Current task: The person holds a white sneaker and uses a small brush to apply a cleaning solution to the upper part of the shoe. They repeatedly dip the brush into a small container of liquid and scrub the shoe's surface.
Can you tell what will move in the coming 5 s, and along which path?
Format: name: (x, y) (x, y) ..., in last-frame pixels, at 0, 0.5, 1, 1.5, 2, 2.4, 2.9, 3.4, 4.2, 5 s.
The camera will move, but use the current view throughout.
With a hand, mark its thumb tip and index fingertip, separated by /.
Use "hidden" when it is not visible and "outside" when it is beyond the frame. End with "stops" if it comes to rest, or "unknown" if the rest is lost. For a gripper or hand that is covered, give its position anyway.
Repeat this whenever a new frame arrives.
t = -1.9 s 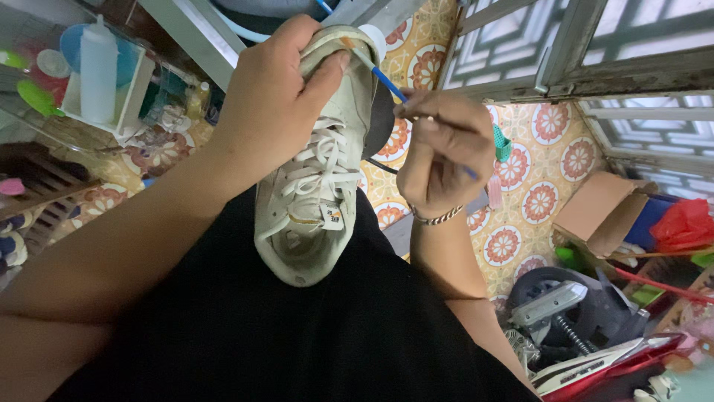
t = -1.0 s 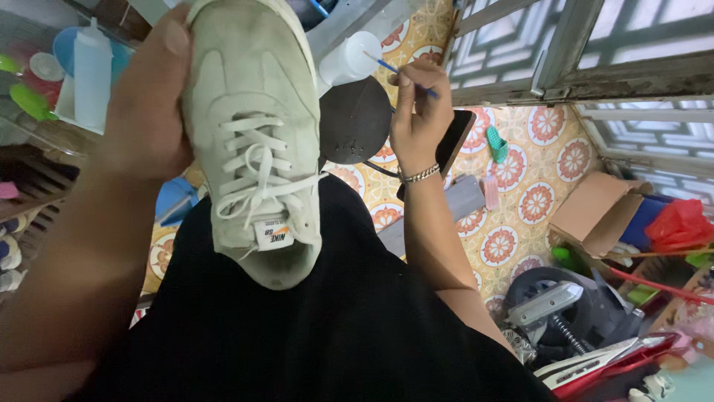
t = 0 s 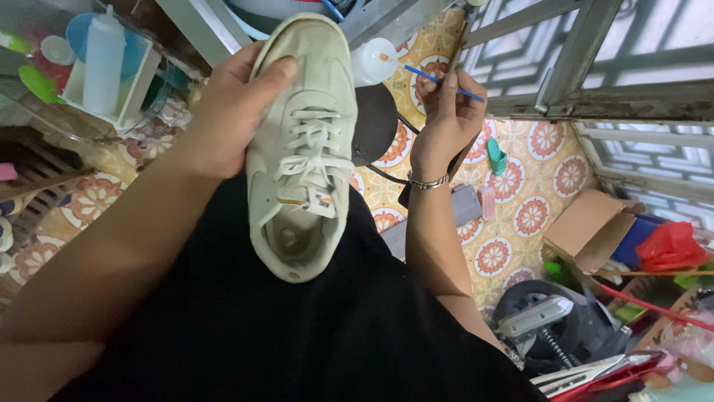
white Nike sneaker: (303, 147) (313, 156) (330, 163) (330, 164) (331, 163) (332, 164) (335, 163) (337, 166) stops
small blue-handled paintbrush: (431, 78) (443, 79) (417, 96) (378, 118) (401, 104) (427, 103) (407, 127) (436, 116) (398, 129) (414, 118)
left hand: (288, 67)/(302, 54) (310, 84)/(319, 67) (346, 92)/(354, 79) (345, 93)/(353, 82) (347, 92)/(356, 80) (353, 93)/(360, 83) (357, 95)/(362, 87) (360, 97)/(364, 90) stops
right hand: (452, 79)/(459, 75) (468, 80)/(473, 79) (435, 95)/(454, 95) (395, 118)/(404, 123) (416, 110)/(428, 108) (435, 110)/(448, 113) (420, 129)/(435, 140) (438, 128)/(454, 137) (414, 130)/(427, 137) (429, 126)/(437, 137)

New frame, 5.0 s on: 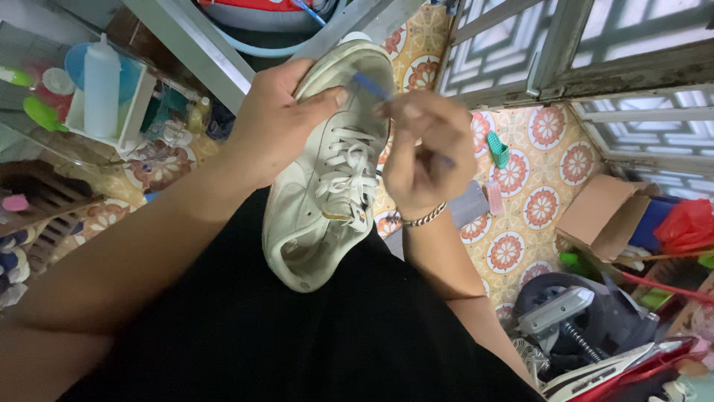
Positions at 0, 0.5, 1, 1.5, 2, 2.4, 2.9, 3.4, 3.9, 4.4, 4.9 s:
white Nike sneaker: (328, 165) (328, 163) (325, 162) (323, 162) (267, 147) (258, 150) (273, 142) (298, 144) (324, 161) (327, 167) (328, 166)
small blue-handled paintbrush: (395, 105) (396, 110) (386, 116) (384, 126) (396, 79) (385, 84) (410, 73) (431, 86) (463, 89) (390, 109) (381, 109)
left hand: (345, 95)/(348, 85) (344, 95)/(349, 81) (338, 93)/(344, 83) (332, 93)/(338, 82) (235, 109)/(254, 91) (213, 139)/(242, 120) (220, 123)/(263, 115) (270, 119)/(279, 94) (308, 130)/(318, 110) (316, 135)/(329, 121) (316, 136)/(329, 121)
right hand: (410, 112)/(419, 121) (399, 117)/(404, 128) (400, 118)/(411, 130) (418, 123)/(433, 132) (401, 83)/(407, 82) (389, 85)/(394, 84) (431, 73)/(437, 71) (447, 87)/(456, 85) (492, 98)/(498, 95) (413, 101)/(431, 107) (384, 116)/(398, 123)

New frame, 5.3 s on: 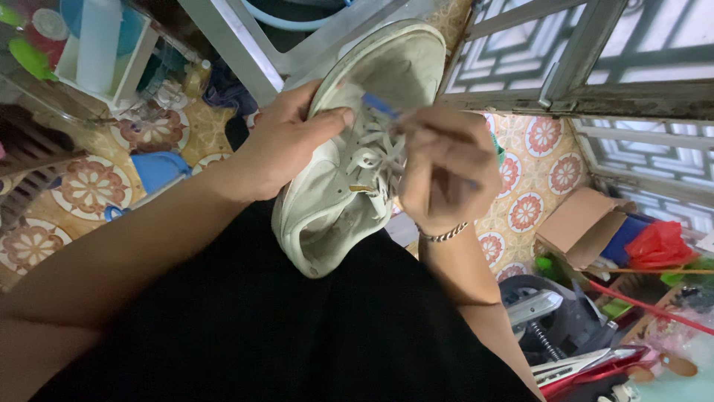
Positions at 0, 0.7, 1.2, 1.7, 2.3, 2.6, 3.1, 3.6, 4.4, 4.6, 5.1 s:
white Nike sneaker: (354, 148) (359, 152) (363, 154) (361, 151) (362, 152) (361, 150) (362, 154) (365, 156) (343, 130) (304, 116) (280, 114)
small blue-handled paintbrush: (406, 123) (399, 148) (425, 139) (428, 135) (406, 156) (430, 139) (431, 146) (467, 134) (571, 114) (477, 93) (420, 73)
left hand: (348, 118)/(358, 104) (355, 123)/(364, 110) (361, 123)/(369, 108) (356, 122)/(365, 107) (356, 124)/(365, 105) (359, 129)/(365, 112) (364, 131)/(369, 114) (365, 132)/(369, 118) (316, 114)/(334, 94) (271, 131)/(285, 123) (248, 119)/(260, 74)
right hand: (415, 131)/(432, 138) (414, 155)/(435, 162) (449, 144)/(468, 156) (438, 157)/(458, 165) (421, 168)/(436, 172) (432, 157)/(451, 165) (453, 153)/(473, 168) (469, 157)/(488, 170) (583, 132)/(590, 134) (483, 95)/(495, 98) (424, 75)/(431, 76)

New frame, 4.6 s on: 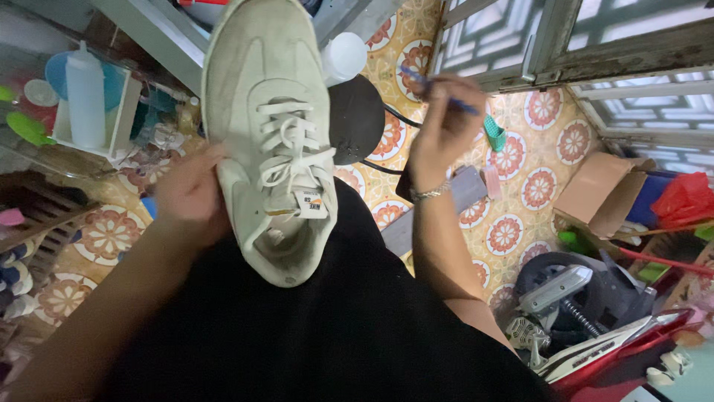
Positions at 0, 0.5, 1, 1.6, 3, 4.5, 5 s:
white Nike sneaker: (272, 140) (242, 143) (273, 147) (312, 152) (334, 174) (340, 172) (342, 173)
small blue-handled paintbrush: (433, 87) (376, 78) (400, 74) (421, 86) (378, 126) (406, 140) (414, 147)
left hand: (242, 160)/(255, 149) (211, 154)/(218, 109) (243, 155)/(247, 113) (283, 149)/(292, 114) (320, 156)/(334, 130) stops
right hand: (440, 88)/(451, 89) (380, 79)/(387, 79) (419, 73)/(428, 72) (439, 88)/(446, 87) (391, 115)/(411, 117) (410, 148)/(432, 150) (424, 146)/(449, 150)

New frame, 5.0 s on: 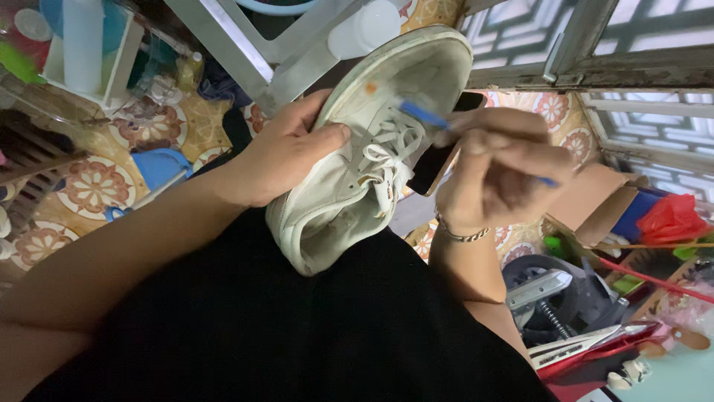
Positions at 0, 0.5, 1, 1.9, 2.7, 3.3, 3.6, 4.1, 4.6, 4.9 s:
white Nike sneaker: (363, 151) (362, 152) (363, 152) (364, 153) (364, 148) (364, 151) (364, 150) (367, 152) (366, 153) (358, 134)
small blue-handled paintbrush: (460, 132) (437, 130) (411, 158) (431, 140) (426, 150) (401, 175) (402, 175) (410, 176) (456, 144) (570, 136)
left hand: (347, 133)/(363, 107) (347, 135)/(364, 109) (354, 145)/(365, 111) (356, 151)/(365, 110) (356, 150)/(365, 107) (355, 150)/(364, 107) (355, 150)/(364, 108) (361, 151)/(368, 109) (357, 152)/(367, 110) (340, 139)/(347, 91)
right hand: (472, 132)/(499, 140) (444, 142)/(467, 151) (413, 164)/(436, 165) (435, 146)/(455, 159) (427, 164)/(452, 171) (405, 179)/(426, 181) (407, 182)/(429, 181) (418, 176)/(443, 182) (467, 152)/(489, 167) (558, 164)/(602, 159)

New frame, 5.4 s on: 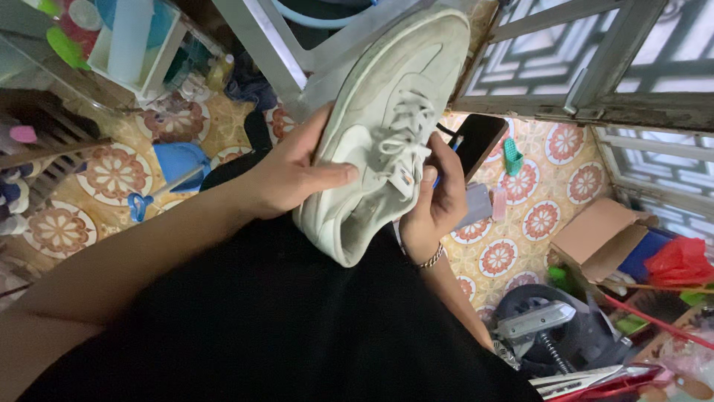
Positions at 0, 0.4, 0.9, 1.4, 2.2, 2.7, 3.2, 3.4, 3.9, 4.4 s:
white Nike sneaker: (382, 138) (366, 93) (347, 105) (341, 114) (326, 123) (343, 123) (349, 124) (343, 124) (316, 123) (305, 124)
small blue-handled paintbrush: (448, 156) (439, 162) (389, 158) (386, 138) (384, 136) (410, 115) (451, 147) (513, 142) (459, 75) (458, 74)
left hand: (354, 176)/(363, 102) (358, 119)/(345, 49) (302, 123)/(339, 117) (352, 142)/outside (361, 112)/outside (369, 126)/(324, 12) (365, 132)/(321, 15) (366, 132)/(312, 11) (345, 126)/(281, 1) (339, 131)/(274, 5)
right hand: (429, 168)/(440, 140) (418, 170)/(434, 137) (369, 195)/(385, 142) (342, 184)/(372, 129) (366, 171)/(368, 132) (390, 147)/(384, 127) (440, 152)/(466, 109) (538, 151)/(548, 108) (464, 75)/(478, 61) (467, 71)/(476, 56)

